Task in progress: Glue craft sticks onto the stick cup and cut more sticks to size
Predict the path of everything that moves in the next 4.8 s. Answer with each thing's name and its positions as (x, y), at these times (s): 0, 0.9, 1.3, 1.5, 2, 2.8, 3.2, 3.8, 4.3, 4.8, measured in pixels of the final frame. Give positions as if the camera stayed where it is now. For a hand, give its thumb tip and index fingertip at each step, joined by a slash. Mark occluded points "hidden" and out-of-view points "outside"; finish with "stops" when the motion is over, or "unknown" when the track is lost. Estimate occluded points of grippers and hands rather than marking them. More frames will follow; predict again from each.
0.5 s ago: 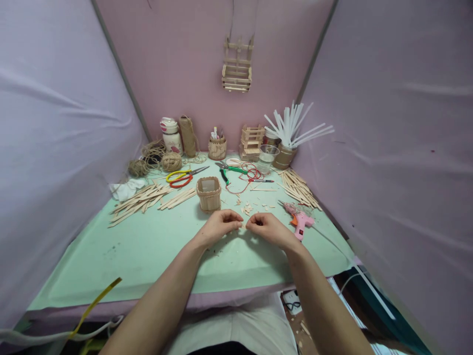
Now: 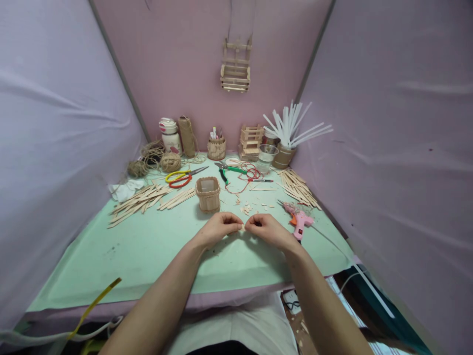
pink hot glue gun: (301, 218) (301, 218) (301, 218) (301, 218) (301, 217) (287, 205) (265, 204) (280, 193) (264, 221) (255, 231)
small cut piece of craft stick: (243, 227) (247, 222) (247, 221) (248, 223) (243, 219) (233, 214) (213, 213) (212, 217) (216, 221) (217, 224)
left hand: (244, 226)/(243, 226) (246, 221)/(245, 219) (246, 221)/(244, 215) (248, 227)/(251, 218) (244, 222)/(242, 217) (233, 217)/(231, 213) (215, 216)/(212, 212) (213, 219)/(213, 216) (216, 222)/(217, 221) (218, 224)/(217, 224)
right hand: (247, 226)/(247, 232) (251, 220)/(251, 227) (250, 220)/(252, 227) (252, 221)/(255, 229) (297, 220)/(299, 229) (276, 215)/(282, 216) (255, 211)/(259, 207) (270, 203)/(274, 197) (261, 231)/(254, 235) (251, 242)/(249, 247)

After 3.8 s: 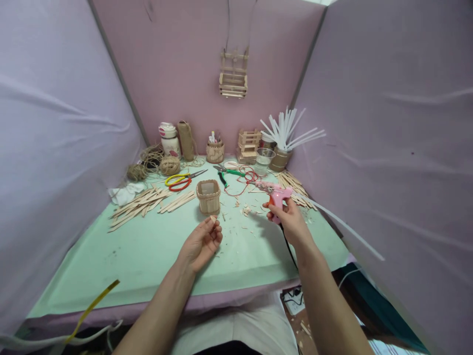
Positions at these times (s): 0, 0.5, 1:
pink hot glue gun: (278, 194) (264, 221) (255, 231)
right hand: (269, 204)/(273, 198) (261, 231)/(254, 235) (252, 241)/(249, 247)

